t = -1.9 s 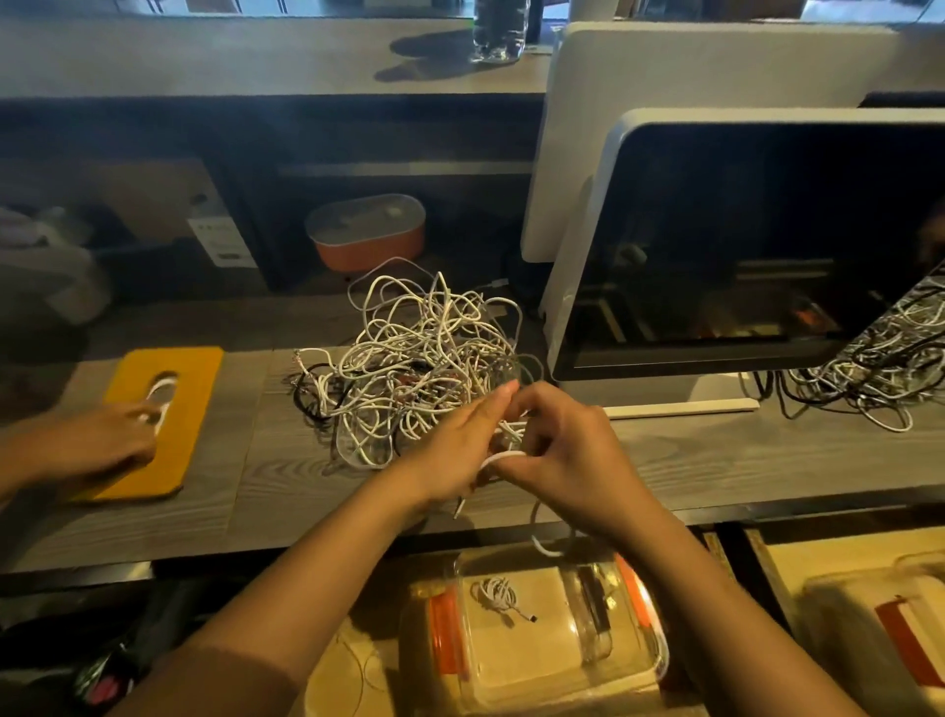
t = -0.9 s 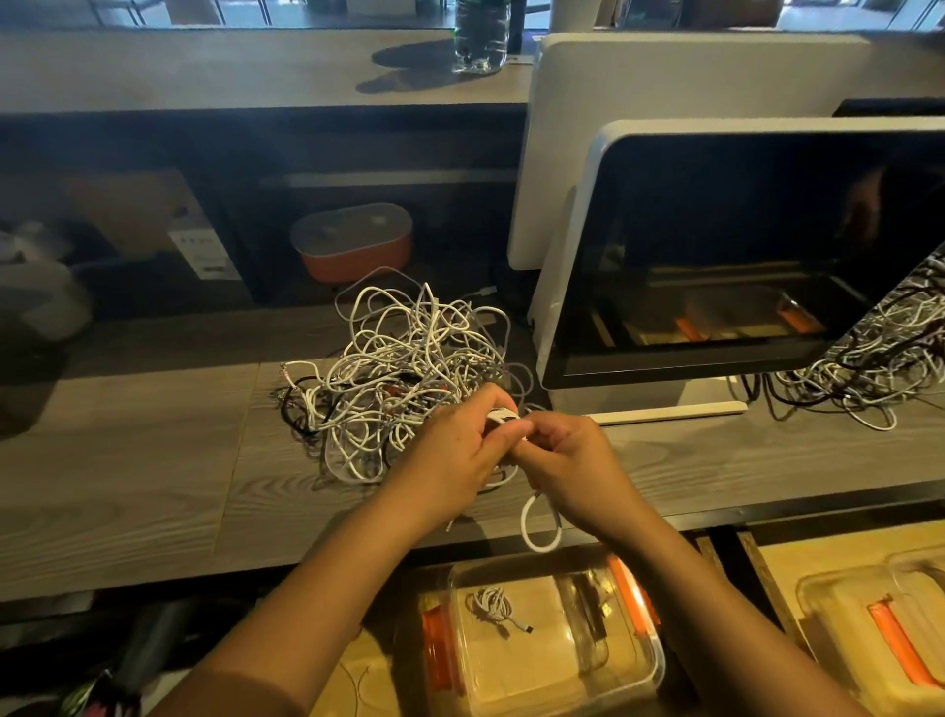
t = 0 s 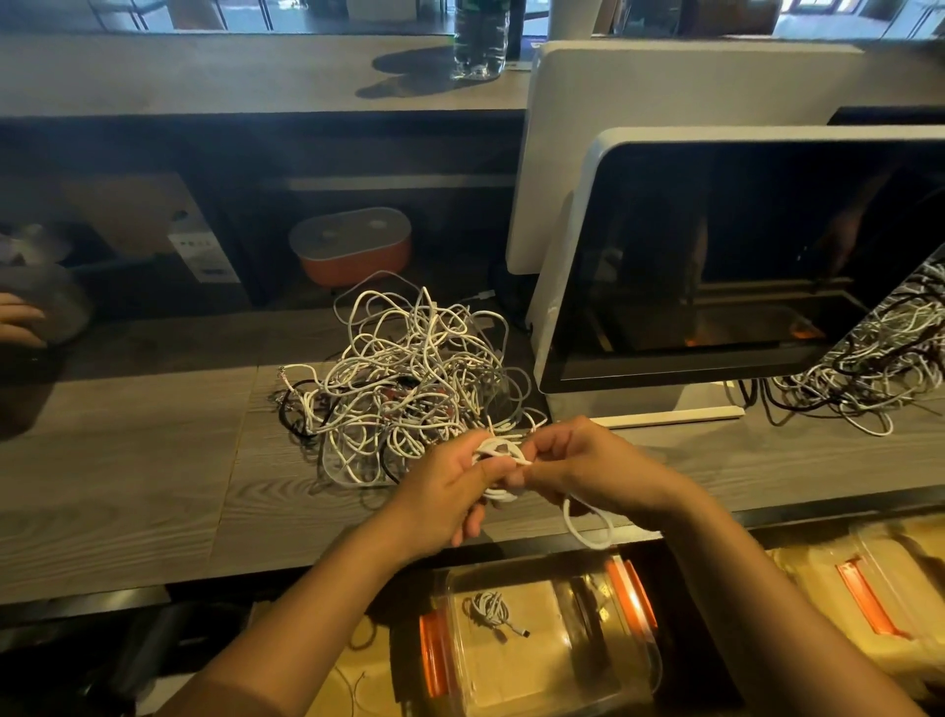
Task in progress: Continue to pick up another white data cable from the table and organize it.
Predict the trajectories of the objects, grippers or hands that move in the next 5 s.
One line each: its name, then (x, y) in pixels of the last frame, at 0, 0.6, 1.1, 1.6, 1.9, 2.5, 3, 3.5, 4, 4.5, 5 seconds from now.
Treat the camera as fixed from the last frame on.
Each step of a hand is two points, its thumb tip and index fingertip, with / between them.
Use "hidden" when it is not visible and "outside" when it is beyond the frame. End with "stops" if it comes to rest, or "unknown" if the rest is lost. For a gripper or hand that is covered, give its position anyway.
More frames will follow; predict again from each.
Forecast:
white data cable: (502, 458) (489, 392) (452, 408) (555, 478) (461, 415) (462, 447) (463, 449) (452, 445) (452, 451) (466, 454) (504, 461)
left hand: (509, 456)/(515, 465) (483, 371)/(494, 398) (449, 389)/(446, 411) (556, 450)/(567, 481) (449, 394)/(468, 413) (455, 440)/(463, 449) (446, 441)/(455, 440) (445, 442)/(446, 453) (444, 451)/(453, 458) (466, 451)/(477, 453) (497, 449)/(512, 466)
right hand: (507, 475)/(514, 489) (457, 458)/(464, 468) (470, 459)/(457, 450) (519, 411)/(503, 416) (462, 480)/(450, 481) (475, 444)/(465, 465) (478, 445)/(473, 447) (463, 473)/(462, 477) (468, 462)/(453, 438) (475, 451)/(450, 406) (482, 420)/(474, 404)

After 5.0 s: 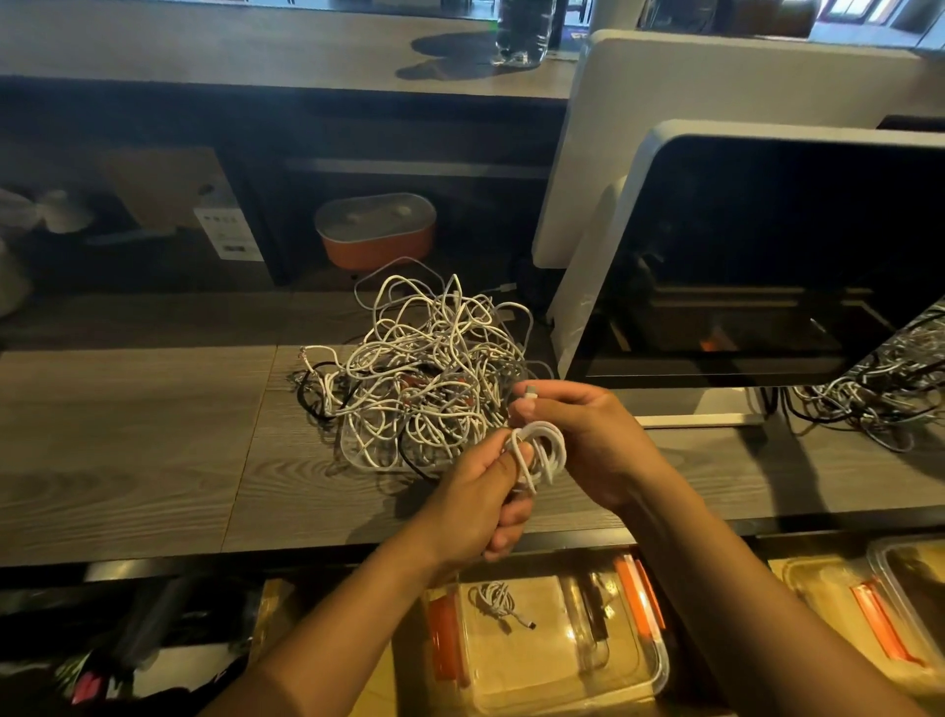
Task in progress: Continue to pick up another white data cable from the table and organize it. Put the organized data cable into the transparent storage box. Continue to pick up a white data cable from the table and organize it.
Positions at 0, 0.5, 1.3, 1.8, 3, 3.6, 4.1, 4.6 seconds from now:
white data cable: (536, 452) (482, 434) (503, 496) (516, 510) (537, 606) stops
left hand: (529, 441)/(543, 459) (478, 427)/(497, 436) (509, 490)/(514, 487) (508, 517)/(499, 487) (537, 634)/(527, 589) (491, 582)/(501, 552) (486, 469)/(501, 429) (520, 433)/(509, 419)
right hand: (514, 410)/(506, 395) (497, 423)/(493, 379) (522, 491)/(516, 486) (537, 508)/(535, 502) (564, 592)/(544, 599) (510, 486)/(497, 466) (519, 470)/(513, 453) (516, 434)/(508, 443)

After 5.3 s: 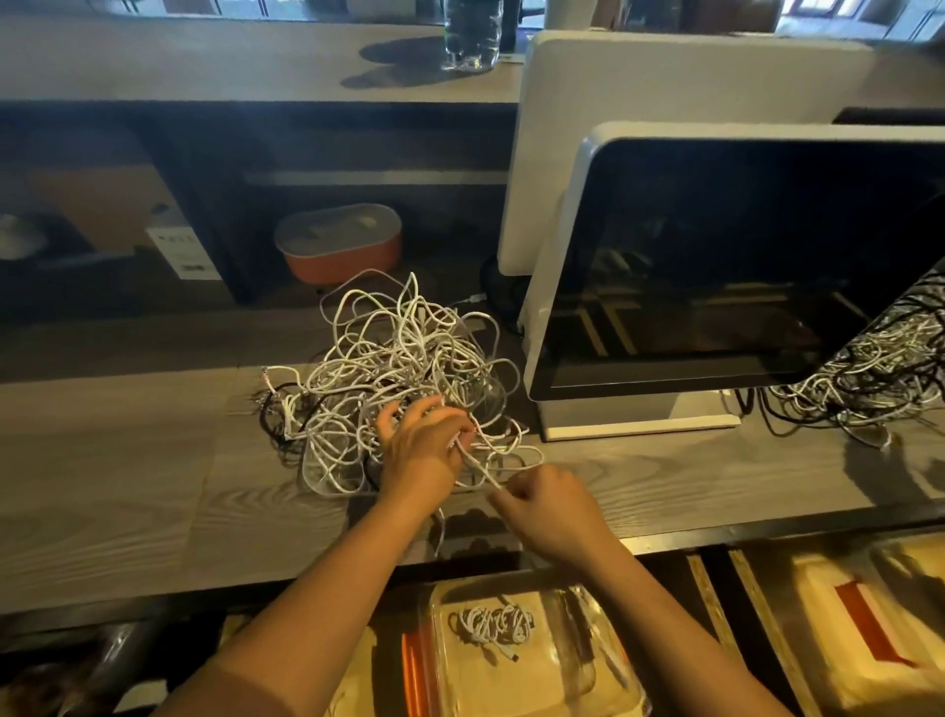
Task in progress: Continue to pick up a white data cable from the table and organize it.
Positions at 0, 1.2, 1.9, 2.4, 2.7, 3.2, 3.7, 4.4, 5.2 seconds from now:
white data cable: (481, 470) (497, 476) (472, 477) (473, 451) (464, 476) (450, 446) (472, 448) (495, 462) (493, 462)
left hand: (467, 433)/(474, 432) (452, 412)/(442, 405) (450, 403)/(442, 394) (450, 410)/(438, 397) (440, 392)/(433, 385) (450, 401)/(438, 393) (451, 404)/(449, 401) (418, 379)/(429, 367) (436, 483)/(440, 471)
right hand: (482, 483)/(499, 515) (479, 438)/(485, 458) (450, 427)/(437, 457) (452, 420)/(438, 447) (443, 411)/(435, 445) (440, 436)/(452, 449) (468, 439)/(465, 470) (488, 455)/(502, 490) (533, 458)/(551, 463)

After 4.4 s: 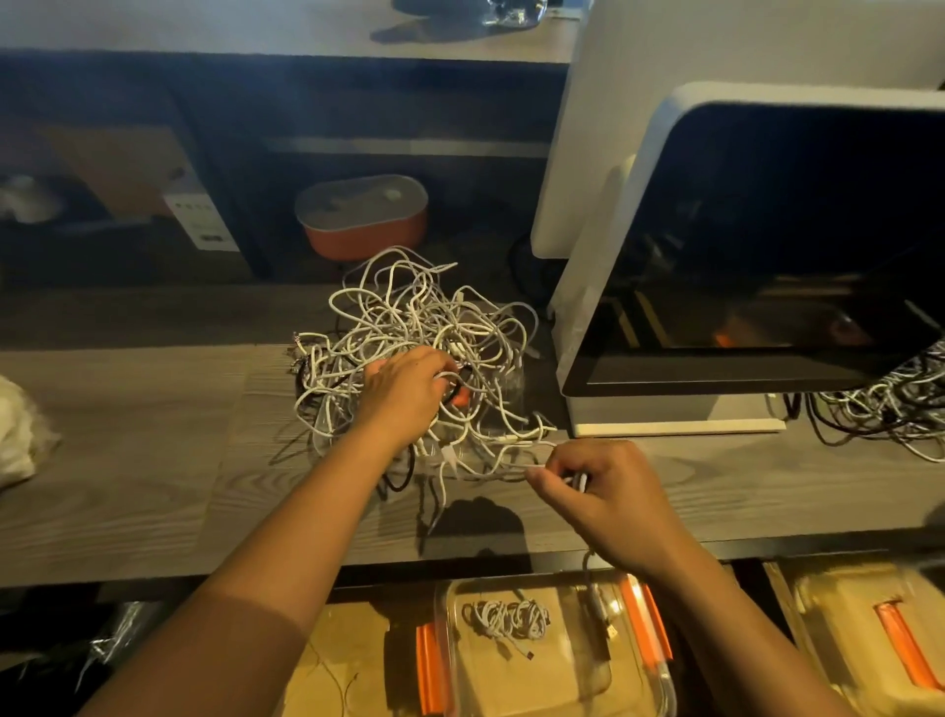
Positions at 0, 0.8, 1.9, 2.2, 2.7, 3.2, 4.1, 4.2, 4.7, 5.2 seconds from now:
white data cable: (532, 470) (527, 468) (482, 504) (546, 449) (516, 421) (517, 439) (474, 416) (478, 400) (532, 470) (509, 439)
left hand: (444, 370)/(456, 357) (464, 486)/(469, 473) (454, 415)/(462, 410) (502, 498)/(480, 481) (512, 431)/(534, 405) (530, 402)/(514, 399) (497, 385)/(523, 363) (492, 375)/(519, 362) (538, 447)/(495, 408) (522, 407)/(543, 382)
right hand: (525, 463)/(537, 500) (571, 466)/(590, 473) (495, 521)/(480, 517) (558, 443)/(547, 442) (532, 436)/(520, 490) (483, 524)/(468, 526) (460, 499)/(452, 504) (449, 515)/(436, 507) (541, 472)/(534, 472) (543, 437)/(532, 479)

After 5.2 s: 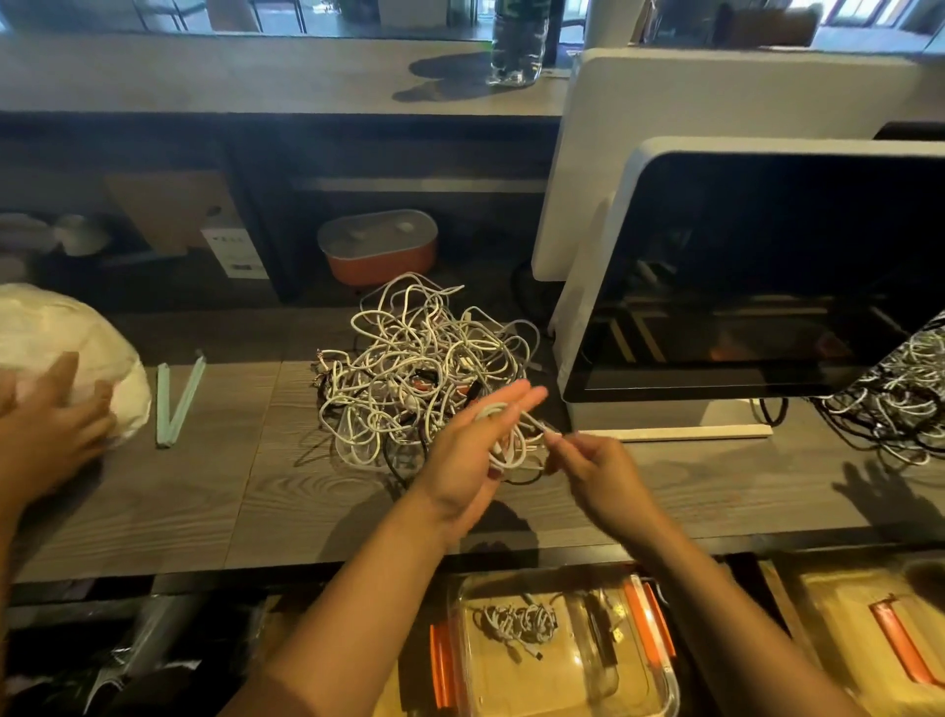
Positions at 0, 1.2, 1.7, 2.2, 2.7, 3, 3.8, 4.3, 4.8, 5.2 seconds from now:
white data cable: (514, 432) (533, 442) (503, 419) (536, 486) (548, 441) (571, 462) (556, 490) (537, 471) (542, 515) (554, 490)
left hand: (525, 401)/(542, 380) (522, 451)/(545, 413) (526, 397)/(542, 395) (564, 422)/(577, 493) (545, 414)/(552, 440) (578, 434)/(578, 464) (542, 463)/(540, 507) (508, 439)/(525, 474) (533, 482)/(516, 521) (523, 443)/(563, 482)
right hand: (544, 432)/(535, 470) (582, 418)/(569, 431) (494, 497)/(485, 496) (510, 497)/(509, 481) (547, 437)/(538, 453) (566, 443)/(556, 458) (563, 420)/(546, 433) (490, 504)/(469, 502) (552, 477)/(535, 484) (528, 469)/(518, 482)

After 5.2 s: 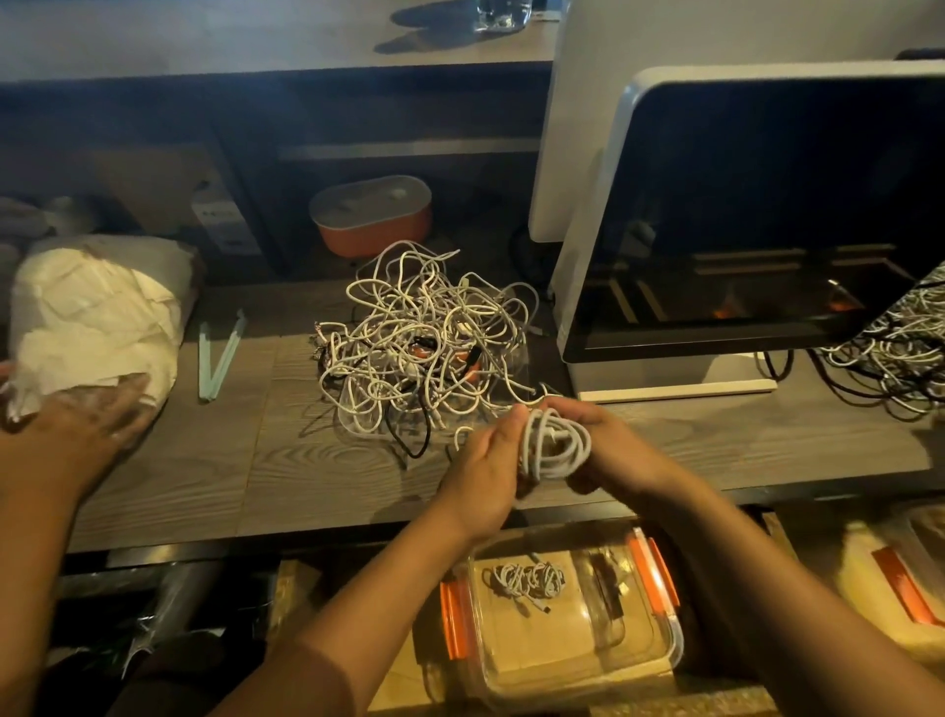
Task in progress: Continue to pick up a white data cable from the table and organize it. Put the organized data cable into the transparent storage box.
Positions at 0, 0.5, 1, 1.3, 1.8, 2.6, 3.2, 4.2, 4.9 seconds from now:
white data cable: (554, 445) (490, 412) (513, 404) (508, 404) (538, 404) (529, 431) (498, 444) (555, 571) (542, 574)
left hand: (521, 399)/(562, 436) (481, 395)/(515, 408) (523, 416)/(545, 408) (515, 401)/(531, 404) (483, 377)/(518, 387) (505, 402)/(518, 440) (464, 413)/(498, 431) (554, 572)/(561, 584) (525, 573)/(524, 572)
right hand: (528, 426)/(518, 440) (514, 443)/(504, 447) (563, 395)/(562, 381) (539, 408)/(501, 382) (532, 415)/(508, 411) (533, 428)/(530, 429) (512, 473)/(510, 421) (558, 558)/(551, 570) (579, 541)/(552, 563)

